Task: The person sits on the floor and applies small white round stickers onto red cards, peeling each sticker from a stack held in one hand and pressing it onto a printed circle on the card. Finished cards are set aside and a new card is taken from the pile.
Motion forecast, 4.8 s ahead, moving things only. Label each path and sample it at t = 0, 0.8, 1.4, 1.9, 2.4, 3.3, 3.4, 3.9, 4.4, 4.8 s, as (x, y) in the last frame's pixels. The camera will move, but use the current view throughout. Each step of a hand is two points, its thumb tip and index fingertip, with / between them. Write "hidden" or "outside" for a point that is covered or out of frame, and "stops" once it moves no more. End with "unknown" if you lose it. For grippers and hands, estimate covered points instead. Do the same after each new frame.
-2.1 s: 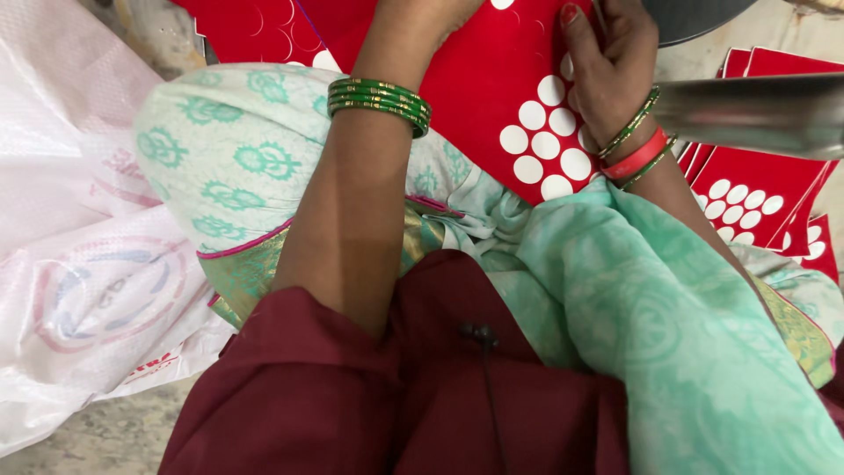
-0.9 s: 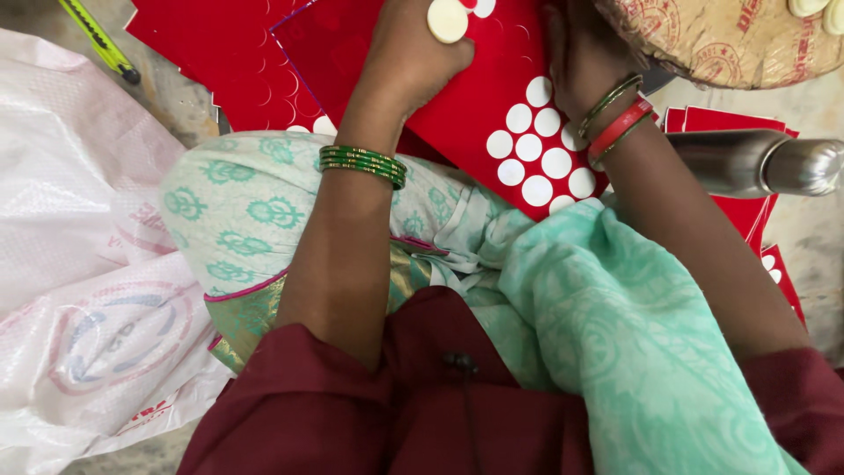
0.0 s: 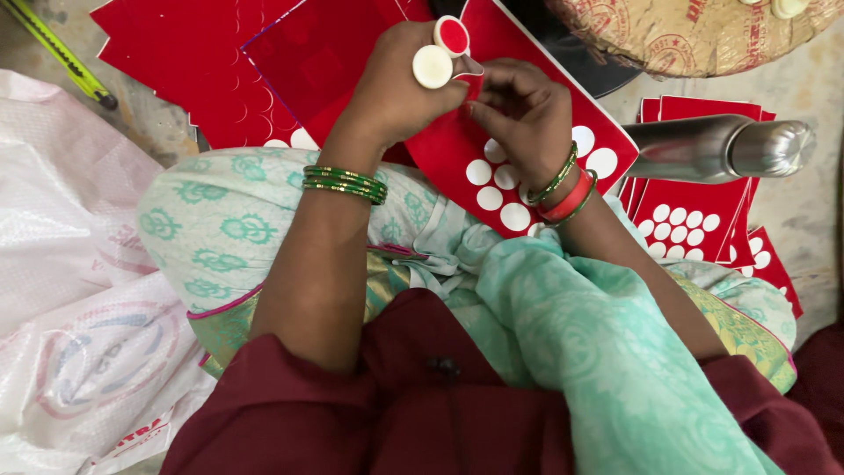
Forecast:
red sticker sheet with white circles: (508, 132) (502, 139) (465, 96) (452, 109) (473, 133) (459, 133) (454, 135) (447, 144) (443, 144) (468, 131)
pair of cream chess pawns: (440, 53) (470, 46) outside outside (426, 14) (438, 33) (445, 33) (439, 37) (433, 40) (446, 41)
round red sticker: (452, 36) (470, 34) outside outside (428, 1) (446, 23) (451, 23) (450, 26) (447, 29) (456, 28)
round red sticker: hidden hidden hidden hidden (466, 78) (448, 68) (442, 60) (436, 68) (431, 69) (438, 76)
left hand: (462, 84)/(459, 62) (469, 61)/(467, 46) (402, 30)/(393, 9) (431, 38)/(414, 17) (461, 61)/(440, 42) (456, 49)/(448, 36) (463, 53)/(454, 36) (461, 57)/(458, 35) (455, 62)/(450, 37) (470, 58)/(455, 44)
right hand: (471, 110)/(474, 76) (489, 101)/(493, 63) (518, 25)/(508, 9) (455, 84)/(472, 23) (470, 94)/(467, 47) (482, 103)/(492, 86) (466, 79)/(474, 69) (453, 96)/(460, 82) (444, 90)/(448, 78) (477, 65)/(483, 58)

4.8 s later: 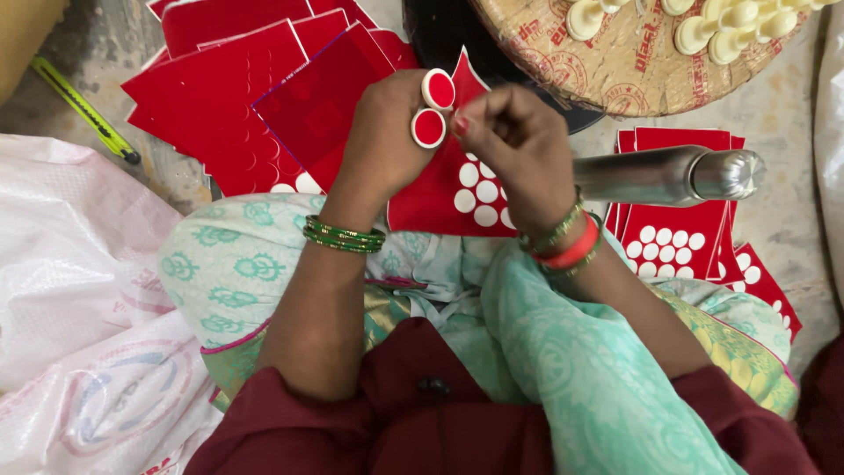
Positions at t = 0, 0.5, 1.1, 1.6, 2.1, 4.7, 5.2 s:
red sticker sheet with white circles: (455, 172) (457, 185) (467, 195) (476, 202) (458, 197) (480, 216) (480, 216)
pair of cream chess pawns: (433, 110) (440, 124) outside outside outside hidden hidden
round red sticker: (427, 128) (433, 144) hidden hidden hidden hidden hidden
left hand: (454, 112)/(440, 102) (455, 129)/(446, 115) (98, 170)/(78, 166) outside (422, 142)/(367, 104) unknown
right hand: (459, 121)/(464, 116) (452, 124)/(445, 136) (477, 181)/(501, 128) (479, 191)/(498, 139) (510, 165)/(521, 151) (543, 46)/(571, 55) (438, 188)/(440, 178)

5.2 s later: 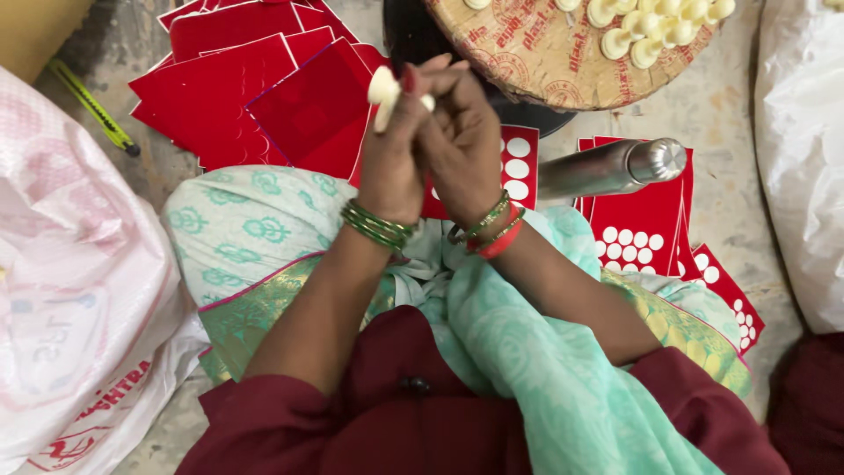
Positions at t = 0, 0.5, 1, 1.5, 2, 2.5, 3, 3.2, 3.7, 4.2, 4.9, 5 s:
red sticker sheet with white circles: (512, 165) (426, 156) (435, 158) (433, 152) (431, 167) (446, 188) (467, 159) (465, 165) (451, 160) (456, 150) (447, 159) (443, 160)
pair of cream chess pawns: (386, 98) (307, 80) (343, 93) (372, 116) (357, 119) (376, 132) (393, 140) (384, 135) (372, 134) (383, 139) (371, 141) (362, 143)
left hand: (400, 102)/(427, 83) (352, 48)/(338, 70) (378, 90)/(357, 88) (393, 133)/(382, 114) (399, 140)/(382, 123) (402, 154)/(393, 134) (410, 154)/(404, 137) (405, 148)/(395, 132) (401, 154)/(397, 140) (404, 150)/(400, 137) (407, 160)/(397, 149) (398, 160)/(387, 150)
right hand: (412, 100)/(414, 91) (385, 92)/(397, 56) (381, 98)/(379, 66) (408, 75)/(413, 49) (421, 157)/(431, 118) (415, 168)/(421, 145) (417, 169)/(419, 149) (414, 165)/(420, 142) (426, 150)/(427, 124) (420, 158)/(418, 129) (445, 99)/(443, 75) (442, 96)/(437, 84)

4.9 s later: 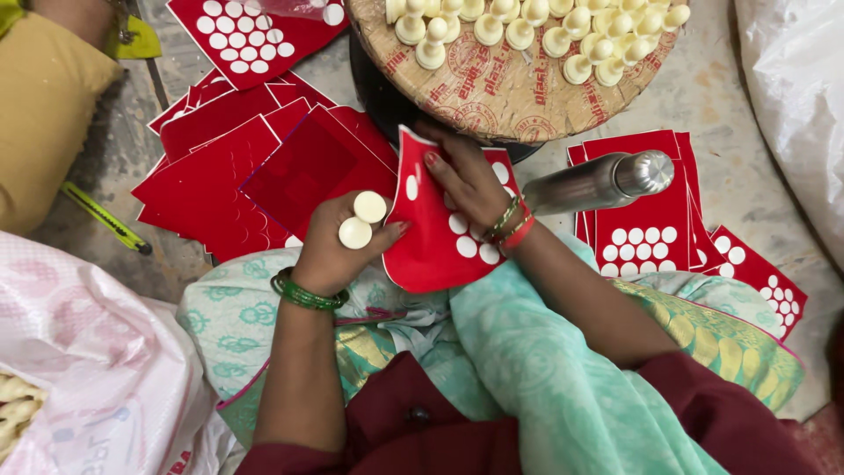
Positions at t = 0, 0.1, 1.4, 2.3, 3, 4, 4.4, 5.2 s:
red sticker sheet with white circles: (442, 218) (437, 220) (293, 186) (303, 255) (365, 221) (353, 209) (362, 207) (354, 241)
pair of cream chess pawns: (363, 220) (354, 225) (241, 251) (352, 305) (356, 297) (356, 295) (360, 303) (318, 293)
round red sticker: hidden hidden hidden hidden (399, 254) (356, 291) (363, 289) (313, 277)
left hand: (401, 231)/(389, 222) (393, 233)/(379, 225) (289, 229)/(259, 236) (365, 286)/(346, 283) (387, 285)/(373, 284) (382, 289)/(376, 277) (387, 295)/(382, 280) (355, 273)/(342, 278)
right hand: (427, 159)/(421, 136) (424, 157)/(417, 144) (380, 288)/(377, 251) (383, 303)/(369, 271) (418, 258)/(416, 249) (385, 308)/(368, 301) (356, 296)/(354, 290) (383, 300)/(369, 260)

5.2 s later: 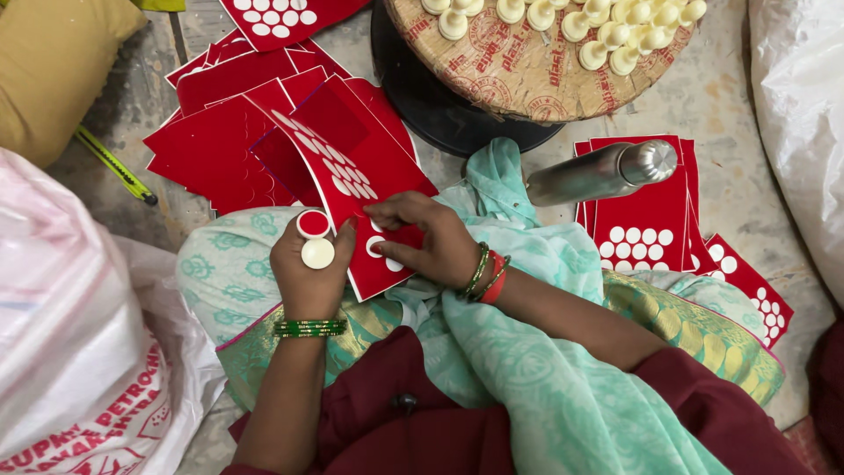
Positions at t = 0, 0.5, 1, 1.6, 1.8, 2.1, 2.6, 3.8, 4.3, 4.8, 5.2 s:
red sticker sheet with white circles: (356, 191) (357, 201) (360, 198) (362, 196) (362, 197) (361, 196) (362, 179) (364, 172) (363, 173) (378, 195) (360, 190)
pair of cream chess pawns: (315, 239) (329, 243) (335, 243) (345, 241) (347, 241) (349, 241) (352, 228) (356, 227) (356, 227) (349, 240) (189, 280)
round red sticker: (313, 223) (331, 229) (341, 229) (349, 225) (351, 226) (353, 226) (355, 212) (360, 211) (359, 211) (352, 225) (182, 261)
round red sticker: hidden hidden hidden hidden hidden (380, 223) (359, 231) (352, 239) (352, 239) (346, 253) (191, 298)
left hand: (353, 224)/(340, 228) (366, 236)/(354, 221) (368, 240)/(362, 228) (375, 233)/(364, 225) (377, 235)/(365, 228) (378, 235)/(369, 228) (372, 231)/(362, 215) (372, 234)/(369, 212) (371, 237)/(369, 213) (377, 233)/(367, 220) (198, 274)/(218, 257)
right hand: (378, 251)/(369, 211) (383, 237)/(376, 220) (388, 238)/(379, 221) (391, 228)/(385, 221) (392, 227)/(391, 222) (397, 228)/(393, 222) (385, 237)/(389, 235) (369, 256)/(364, 246) (370, 255)/(360, 245) (417, 221)/(420, 183) (422, 209)/(421, 178)

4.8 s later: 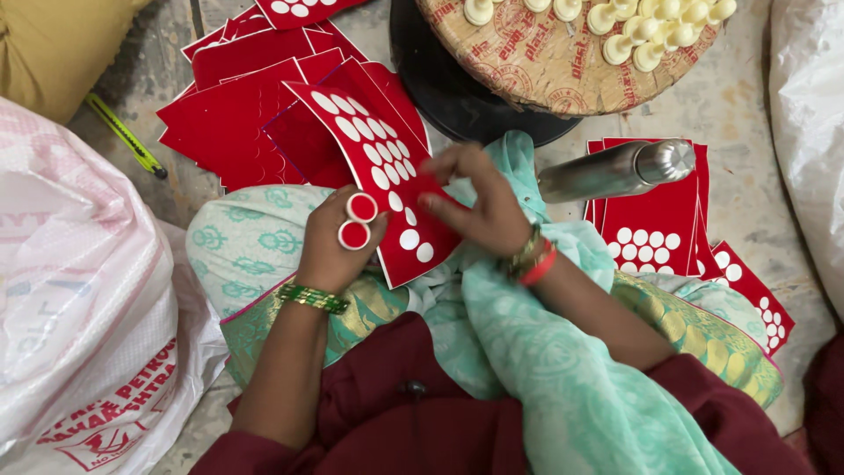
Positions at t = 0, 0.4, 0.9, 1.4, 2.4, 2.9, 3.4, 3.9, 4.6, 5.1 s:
red sticker sheet with white circles: (389, 178) (370, 174) (385, 200) (408, 182) (410, 167) (396, 147) (392, 152) (362, 151) (365, 163) (375, 145)
pair of cream chess pawns: (357, 222) (195, 251) hidden hidden hidden hidden hidden hidden hidden hidden
pair of cream chess pawns: hidden hidden hidden hidden (623, 57) (346, 224) (331, 212) (356, 216) (374, 224) (371, 223)
round red sticker: (361, 207) (190, 232) hidden hidden hidden hidden hidden hidden hidden hidden
round red sticker: (353, 235) (197, 269) hidden hidden hidden hidden hidden hidden hidden hidden
left hand: (386, 217)/(376, 203) (205, 245)/(225, 231) (183, 214)/(115, 174) (376, 225)/(303, 162) (391, 208)/(386, 176) (356, 205)/(368, 175) (361, 190)/(376, 196) (386, 212)/(376, 175) (396, 215)/(393, 179) (397, 216)/(403, 192)
right hand: (427, 206)/(432, 168) (432, 196)/(432, 166) (446, 188)/(442, 151) (468, 170)/(466, 130) (612, 61)/(629, 39) (362, 218)/(358, 210) (438, 164)/(454, 130) (400, 220)/(403, 186) (418, 202)/(415, 200) (406, 219)/(406, 207)

